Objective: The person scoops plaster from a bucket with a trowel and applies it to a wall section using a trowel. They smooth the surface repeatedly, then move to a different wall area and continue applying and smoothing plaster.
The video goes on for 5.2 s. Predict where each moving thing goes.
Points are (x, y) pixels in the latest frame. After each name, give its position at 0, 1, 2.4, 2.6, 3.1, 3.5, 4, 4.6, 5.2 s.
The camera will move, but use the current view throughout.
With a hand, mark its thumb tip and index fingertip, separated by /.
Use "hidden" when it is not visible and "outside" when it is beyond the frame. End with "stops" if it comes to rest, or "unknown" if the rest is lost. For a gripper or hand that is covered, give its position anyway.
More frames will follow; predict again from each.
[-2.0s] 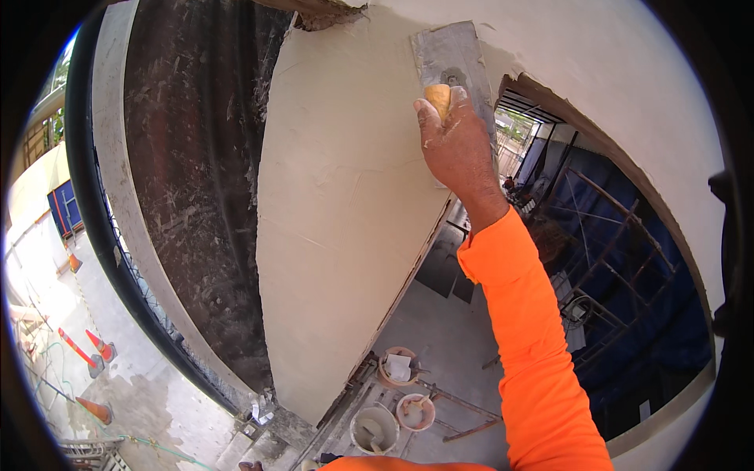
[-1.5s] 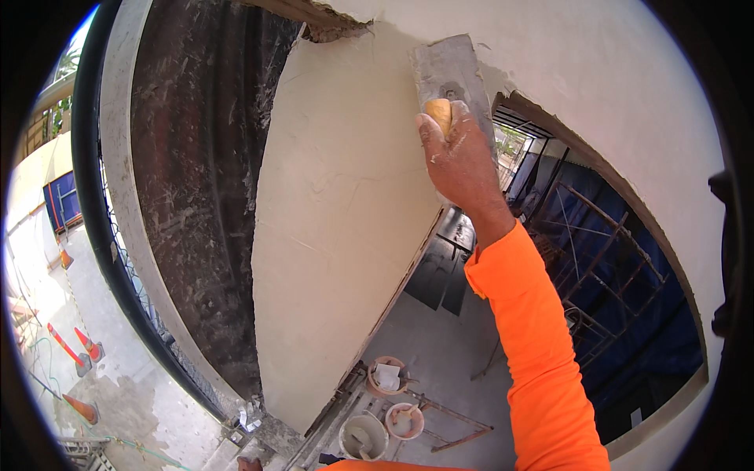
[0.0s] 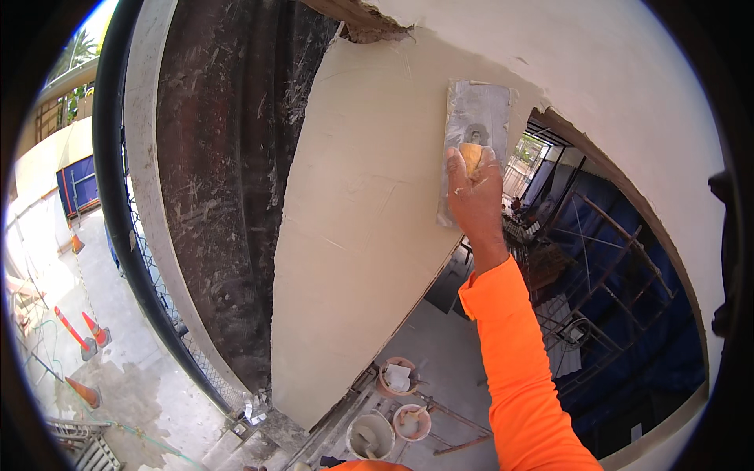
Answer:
steel plastering trowel with wooden handle: (475, 146) (320, 123) (446, 186) (428, 263) (548, 157) (495, 153) (466, 156) (403, 322) (407, 238)
left hand: (260, 465)/(250, 466) outside (264, 458)/(253, 461) (259, 462)/(248, 462) (262, 440)/(254, 445) (262, 444)/(253, 449) (260, 458)/(250, 458) (259, 468)/(249, 469) outside
right hand: (451, 150)/(461, 162) (293, 135)/(315, 124) (449, 210)/(462, 187) (419, 289)/(428, 263) (550, 168)/(563, 164) (501, 157)/(517, 147) (472, 167)/(488, 148) (401, 344)/(407, 324) (379, 267)/(392, 258)

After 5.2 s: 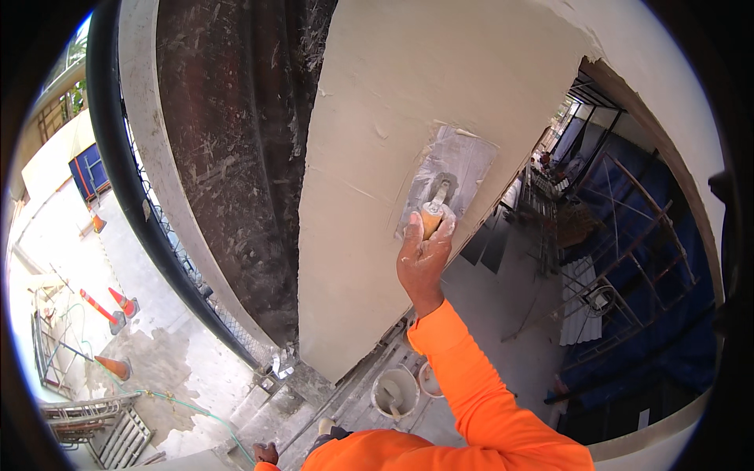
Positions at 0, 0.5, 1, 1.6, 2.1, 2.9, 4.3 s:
steel plastering trowel with wooden handle: (445, 188) (406, 152) (310, 137) (314, 188) (317, 158) (409, 127) (322, 110)
left hand: (273, 445)/(263, 446) (270, 453)/(256, 452) (276, 469)/outside (271, 454)/(262, 457) (269, 459)/(261, 463) (282, 453)/(273, 457) outside
right hand: (414, 219)/(429, 210) (372, 178)/(389, 171) (284, 154)/(306, 143) (294, 211)/(309, 192) (290, 172)/(310, 156) (364, 141)/(383, 135) (288, 122)/(309, 108)

